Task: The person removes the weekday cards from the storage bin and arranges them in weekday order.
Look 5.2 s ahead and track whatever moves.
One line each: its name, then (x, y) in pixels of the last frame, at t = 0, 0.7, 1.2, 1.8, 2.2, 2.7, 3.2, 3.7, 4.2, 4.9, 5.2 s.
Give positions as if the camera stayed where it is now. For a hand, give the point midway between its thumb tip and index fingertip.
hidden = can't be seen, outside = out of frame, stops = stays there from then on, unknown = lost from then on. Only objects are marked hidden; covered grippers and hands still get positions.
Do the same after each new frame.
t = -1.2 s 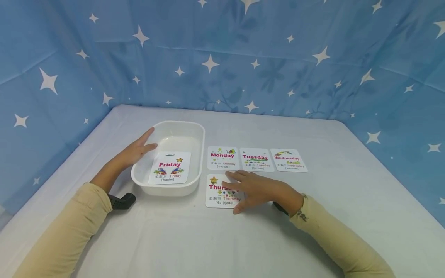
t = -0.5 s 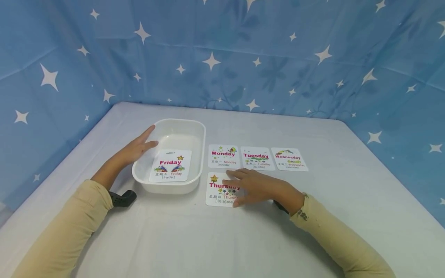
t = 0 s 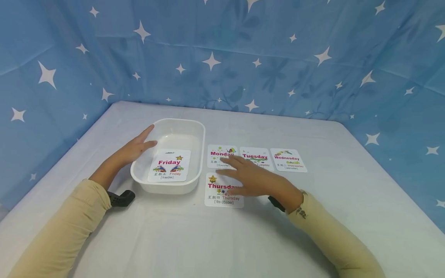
Friday card: (170, 166) (170, 166) (166, 168) (167, 164) (166, 165) (165, 164) (164, 161) (173, 146) (193, 139) (232, 174) (251, 183)
right hand: (223, 183) (172, 165) (174, 169) (172, 165) (170, 166) (170, 169) (168, 165) (178, 152) (198, 146) (238, 181) (256, 189)

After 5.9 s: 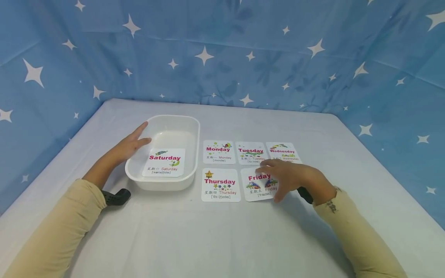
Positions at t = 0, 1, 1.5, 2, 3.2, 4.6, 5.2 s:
right hand: (269, 188) (267, 187) (266, 187) (266, 187) (266, 186) (181, 141) (164, 162)

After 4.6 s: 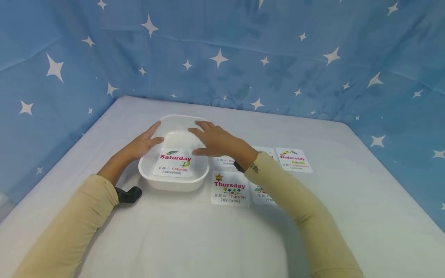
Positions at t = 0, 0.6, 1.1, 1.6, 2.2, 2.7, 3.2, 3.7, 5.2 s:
Saturday card: (175, 163) (175, 163) (173, 164) (171, 162) (176, 158) (211, 147) (274, 169) (311, 182) (310, 191)
right hand: (194, 142) (177, 163) (177, 163) (176, 164) (182, 158) (218, 149) (281, 170) (319, 184) (316, 194)

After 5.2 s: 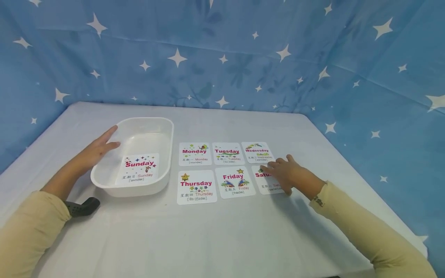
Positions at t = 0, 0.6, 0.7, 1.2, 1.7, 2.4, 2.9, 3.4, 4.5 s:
Sunday card: (139, 169) (139, 169) (139, 169) (139, 169) (139, 169) (137, 172) (136, 169) (130, 169) (148, 142)
right hand: (278, 182) (274, 180) (273, 179) (243, 151) (165, 131) (143, 169) (139, 163) (137, 169) (156, 146)

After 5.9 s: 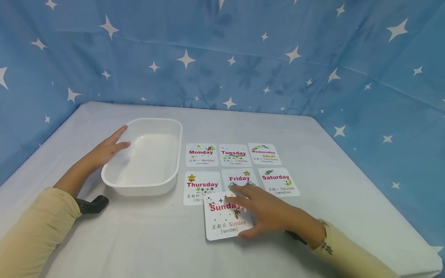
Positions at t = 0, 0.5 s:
Sunday card: (227, 215) (239, 234)
right hand: (233, 218) (244, 240)

